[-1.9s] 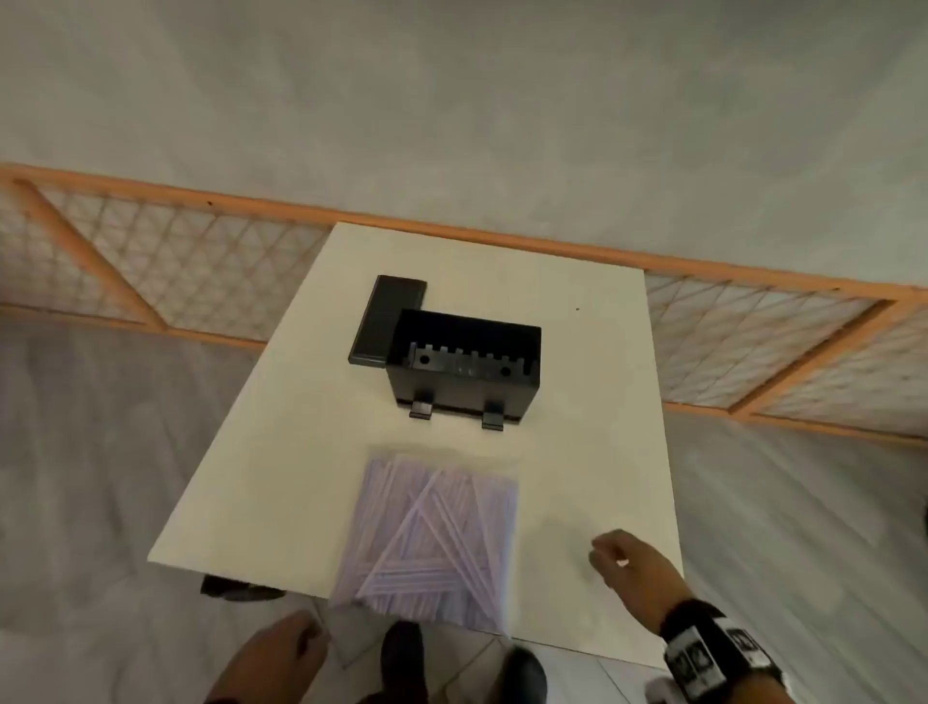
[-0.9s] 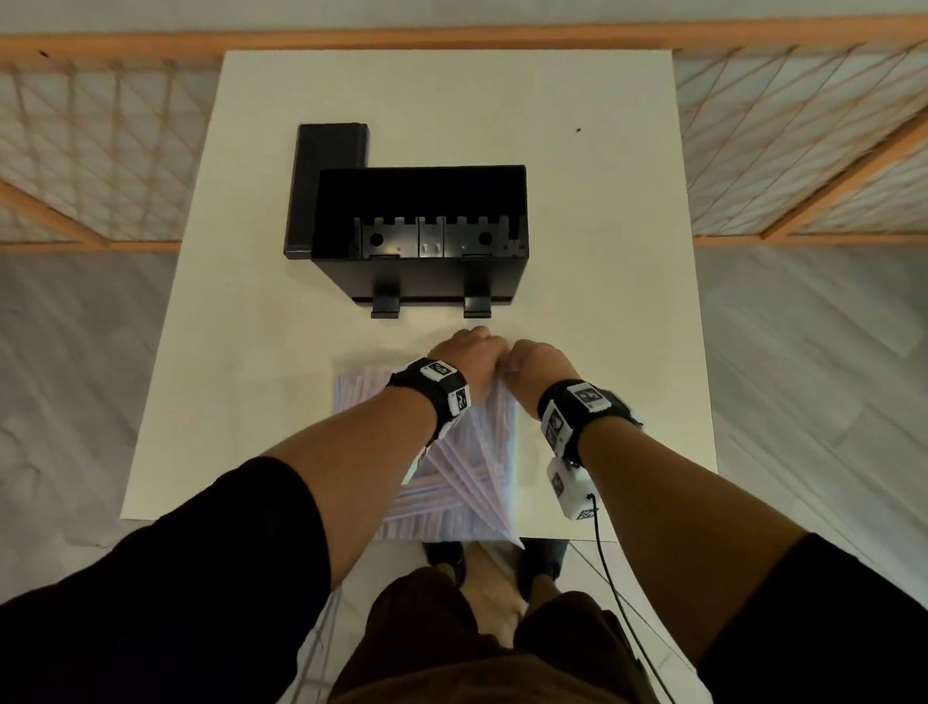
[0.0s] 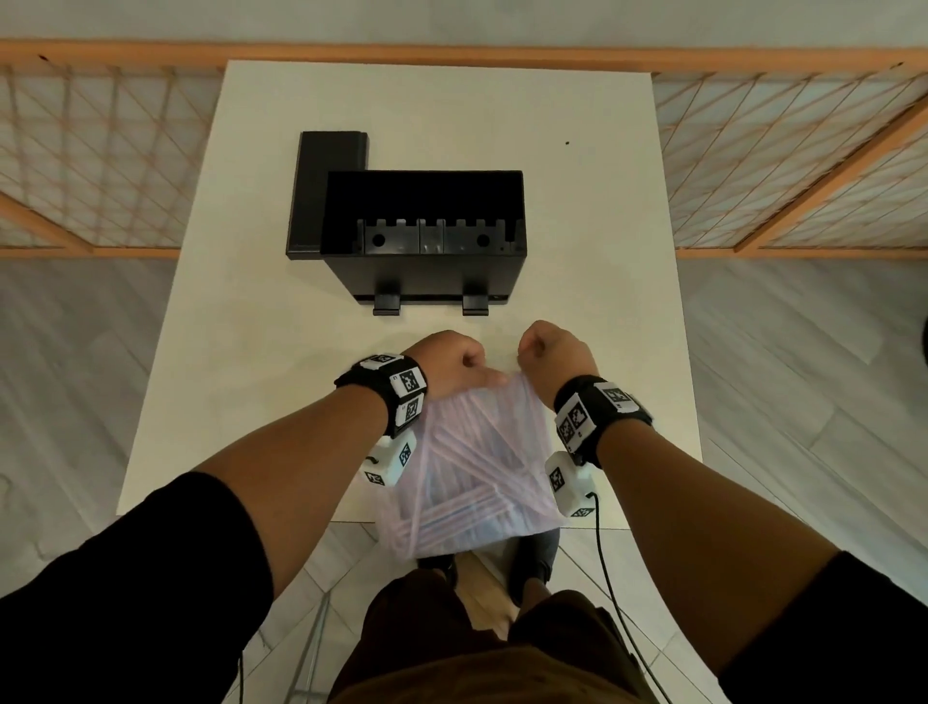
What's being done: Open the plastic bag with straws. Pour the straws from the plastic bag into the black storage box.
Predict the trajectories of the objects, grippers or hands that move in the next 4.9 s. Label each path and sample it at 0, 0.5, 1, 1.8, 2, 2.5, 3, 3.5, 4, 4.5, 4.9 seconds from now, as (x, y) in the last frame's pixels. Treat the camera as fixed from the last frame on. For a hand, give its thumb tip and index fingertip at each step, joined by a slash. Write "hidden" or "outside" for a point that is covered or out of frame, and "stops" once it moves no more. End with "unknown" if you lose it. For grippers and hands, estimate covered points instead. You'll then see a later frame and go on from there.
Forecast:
clear plastic bag: (471, 464) (493, 446) (494, 425) (456, 379) (448, 375) (445, 363) (461, 357) (468, 355) (478, 344) (445, 353) (410, 334)
bunch of pink and blue striped straws: (471, 470) (490, 453) (491, 429) (446, 370) (436, 367) (442, 347) (459, 336) (464, 332) (478, 331) (439, 310) (410, 278)
left hand: (510, 379)/(464, 375) (431, 377)/(396, 399) (416, 359)/(409, 375) (360, 395)/(362, 345) (381, 394)/(351, 347) (434, 429)/(383, 330) (440, 412)/(406, 353) (432, 401)/(430, 388) (430, 405)/(430, 389) (442, 388)/(424, 382) (418, 366)/(392, 299)
right hand: (538, 350)/(522, 355) (586, 333)/(586, 345) (587, 323)/(582, 329) (573, 358)/(549, 344) (544, 358)/(535, 327) (524, 377)/(517, 331) (530, 390)/(502, 342) (490, 429)/(500, 388) (468, 408)/(471, 397) (481, 359)/(467, 361) (436, 323)/(424, 296)

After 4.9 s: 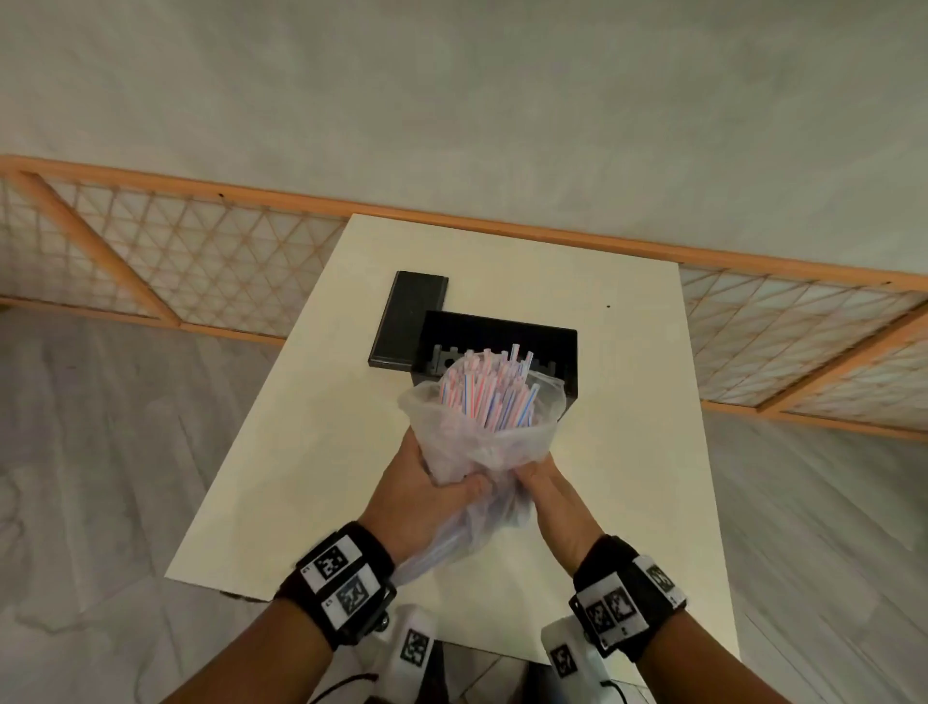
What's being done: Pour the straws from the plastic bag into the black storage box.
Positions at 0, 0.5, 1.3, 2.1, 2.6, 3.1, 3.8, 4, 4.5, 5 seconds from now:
clear plastic bag: (478, 450) (432, 382) (457, 329) (489, 332) (487, 336) (484, 339) (470, 351) (469, 356) (447, 345) (434, 322)
bunch of pink and blue striped straws: (486, 404) (461, 358) (460, 331) (480, 333) (491, 341) (495, 341) (489, 347) (491, 349) (453, 342) (451, 320)
left hand: (490, 479)/(472, 420) (449, 436)/(444, 377) (465, 375)/(452, 305) (504, 315)/(471, 310) (489, 331)/(466, 332) (474, 340)/(457, 335) (508, 345)/(489, 341) (515, 354)/(496, 356) (499, 326)/(437, 333) (491, 303)/(445, 335)
right hand: (512, 446)/(502, 423) (415, 407)/(432, 362) (469, 341)/(425, 339) (504, 325)/(463, 312) (511, 312)/(446, 309) (483, 319)/(430, 314) (485, 323)/(442, 320) (489, 332)/(438, 324) (482, 307)/(413, 327) (462, 288)/(412, 320)

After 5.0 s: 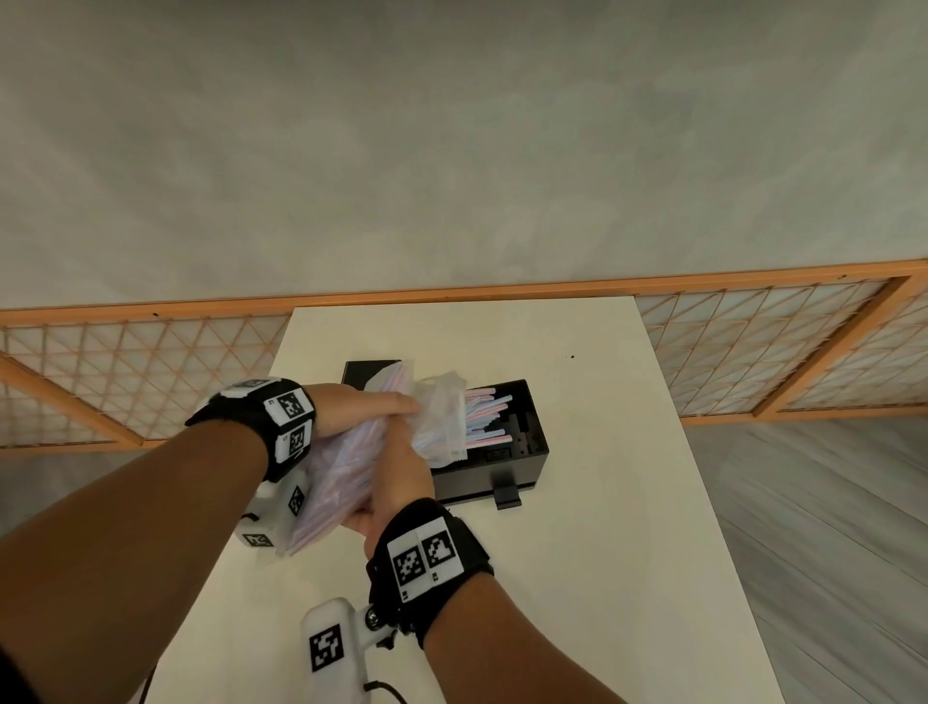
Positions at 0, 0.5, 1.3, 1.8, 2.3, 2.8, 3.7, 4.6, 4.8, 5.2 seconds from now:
clear plastic bag: (370, 443) (400, 447) (407, 458) (429, 447) (414, 434) (384, 414) (200, 454) (322, 512) (387, 517) (438, 457)
bunch of pink and blue striped straws: (384, 443) (393, 453) (404, 461) (441, 446) (453, 441) (478, 446) (447, 485) stops
left hand: (426, 414)/(389, 448) (451, 424)/(404, 431) (438, 434)/(395, 430) (459, 403)/(424, 401) (428, 377)/(408, 372) (420, 358)/(397, 343) (111, 397)/(155, 395) (287, 539)/(325, 477) (286, 569)/(338, 429) (323, 439)/(335, 417)
right hand: (393, 400)/(348, 441) (416, 418)/(376, 427) (431, 418)/(348, 443) (348, 475)/(329, 468) (340, 509)/(352, 516) (280, 464)/(286, 461) (185, 518)/(176, 480) (297, 572)/(282, 493) (365, 517)/(368, 444) (477, 445)/(475, 396)

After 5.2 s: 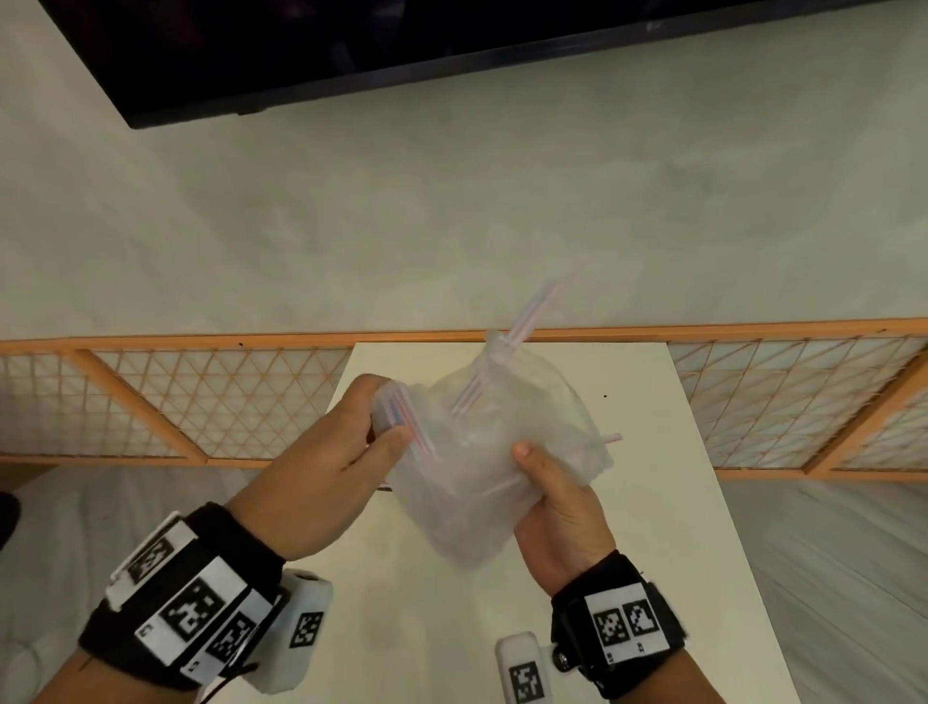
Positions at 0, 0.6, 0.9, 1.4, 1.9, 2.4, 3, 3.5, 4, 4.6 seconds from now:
clear plastic bag: (486, 450) (463, 423) (458, 421) (445, 443) (443, 422) (419, 459) (410, 438) (378, 452) (452, 431) (508, 431)
left hand: (406, 425)/(415, 410) (368, 371)/(376, 386) (367, 388)/(384, 376) (341, 385)/(332, 388) (371, 425)/(395, 396) (389, 381)/(369, 409) (381, 396)/(374, 380) (271, 373)/(318, 333) (398, 446)/(410, 416) (500, 416)/(465, 407)
right hand: (516, 445)/(514, 411) (508, 442)/(500, 416) (502, 441)/(498, 410) (484, 471)/(487, 432) (566, 350)/(499, 367) (499, 402)/(489, 414) (485, 398)/(457, 402) (483, 441)/(468, 439) (487, 475)/(481, 465) (516, 448)/(511, 443)

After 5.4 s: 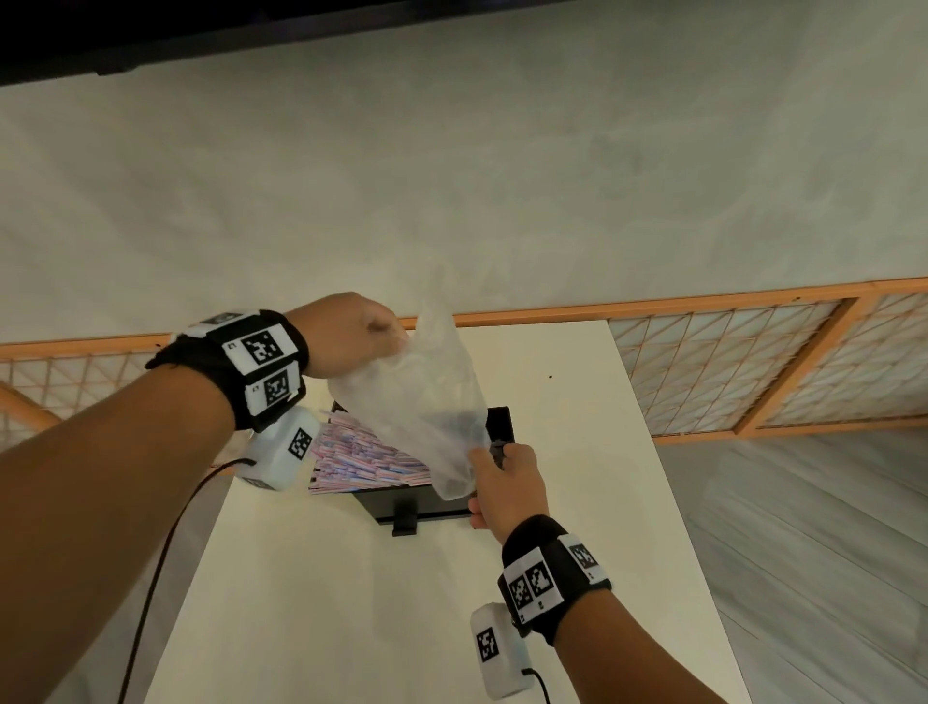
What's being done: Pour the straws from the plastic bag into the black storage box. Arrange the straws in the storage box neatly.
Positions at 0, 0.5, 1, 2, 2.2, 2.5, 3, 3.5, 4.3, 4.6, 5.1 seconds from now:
clear plastic bag: (418, 399) (380, 345) (72, 544) (185, 672) (196, 679) stops
bunch of pink and blue striped straws: (377, 457) (377, 457) (377, 457) (365, 526) (374, 552) (387, 592) (394, 597) (400, 593) (385, 589) (385, 591) (395, 589)
black storage box: (432, 482) (412, 489) (374, 503) (330, 606) (354, 634) (383, 677) outside (418, 688) outside outside outside
left hand: (407, 336)/(406, 351) (328, 264)/(337, 288) (74, 605)/(73, 626) (274, 695)/outside outside outside/(301, 682) (417, 615)/(338, 483) (412, 608)/(365, 538) (387, 636)/(322, 607) (410, 622)/(365, 585) (428, 620)/(395, 593)
right hand: (476, 451)/(492, 446) (474, 463)/(485, 454) (471, 501)/(473, 486) (482, 548)/(468, 549) (489, 578)/(477, 581) (500, 624)/(498, 633) (503, 608)/(518, 588) (486, 617)/(506, 603) (467, 620)/(461, 605) (476, 629)/(478, 619) (464, 651)/(469, 625)

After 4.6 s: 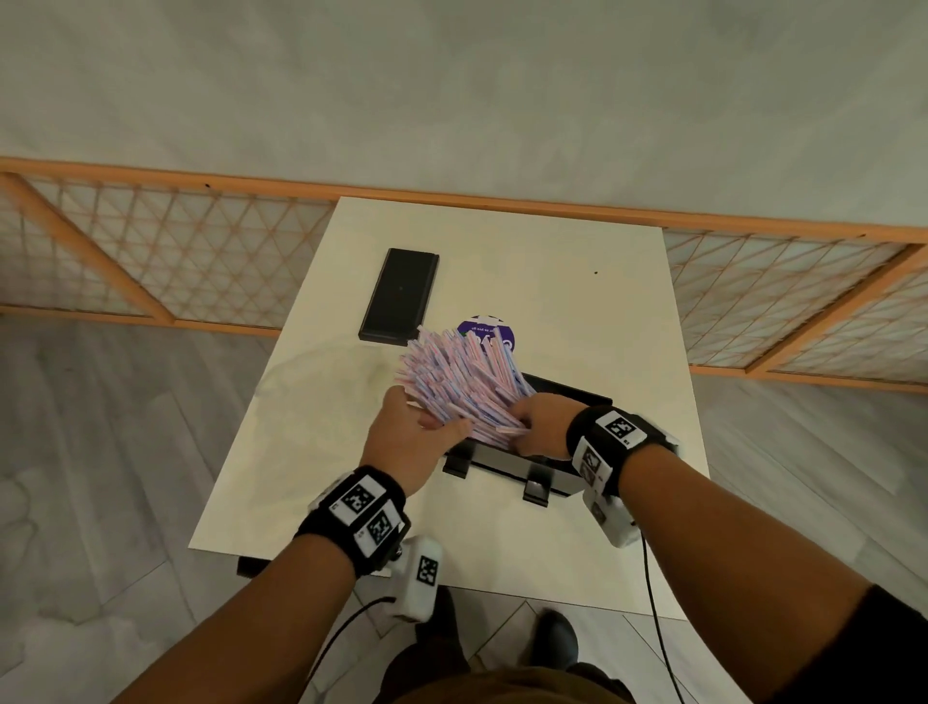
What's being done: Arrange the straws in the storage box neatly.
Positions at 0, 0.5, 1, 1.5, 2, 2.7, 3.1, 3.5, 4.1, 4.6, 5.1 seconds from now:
bunch of pink and blue striped straws: (464, 383) (469, 386) (468, 386) (465, 384) (457, 380) (462, 378) (466, 380) (469, 388) (477, 392) (488, 399) (486, 394)
black storage box: (515, 433) (514, 447) (515, 449) (512, 449) (508, 454) (498, 450) (500, 451) (508, 455) (527, 455) (526, 447) (532, 449)
left hand: (469, 424)/(430, 394) (479, 432)/(450, 409) (484, 406)/(455, 402) (470, 402)/(458, 399) (431, 369)/(444, 397) (427, 379)/(427, 407) (448, 386)/(446, 390) (449, 407)/(426, 377) (507, 475)/(503, 424) (489, 467)/(493, 439) (511, 477)/(523, 435)
right hand: (516, 448)/(517, 441) (505, 460)/(507, 447) (490, 454)/(482, 436) (483, 453)/(476, 433) (483, 437)/(492, 426) (481, 446)/(491, 424) (500, 448)/(504, 430) (497, 434)/(510, 417) (520, 414)/(506, 398) (577, 431)/(574, 435) (580, 551)/(591, 555)

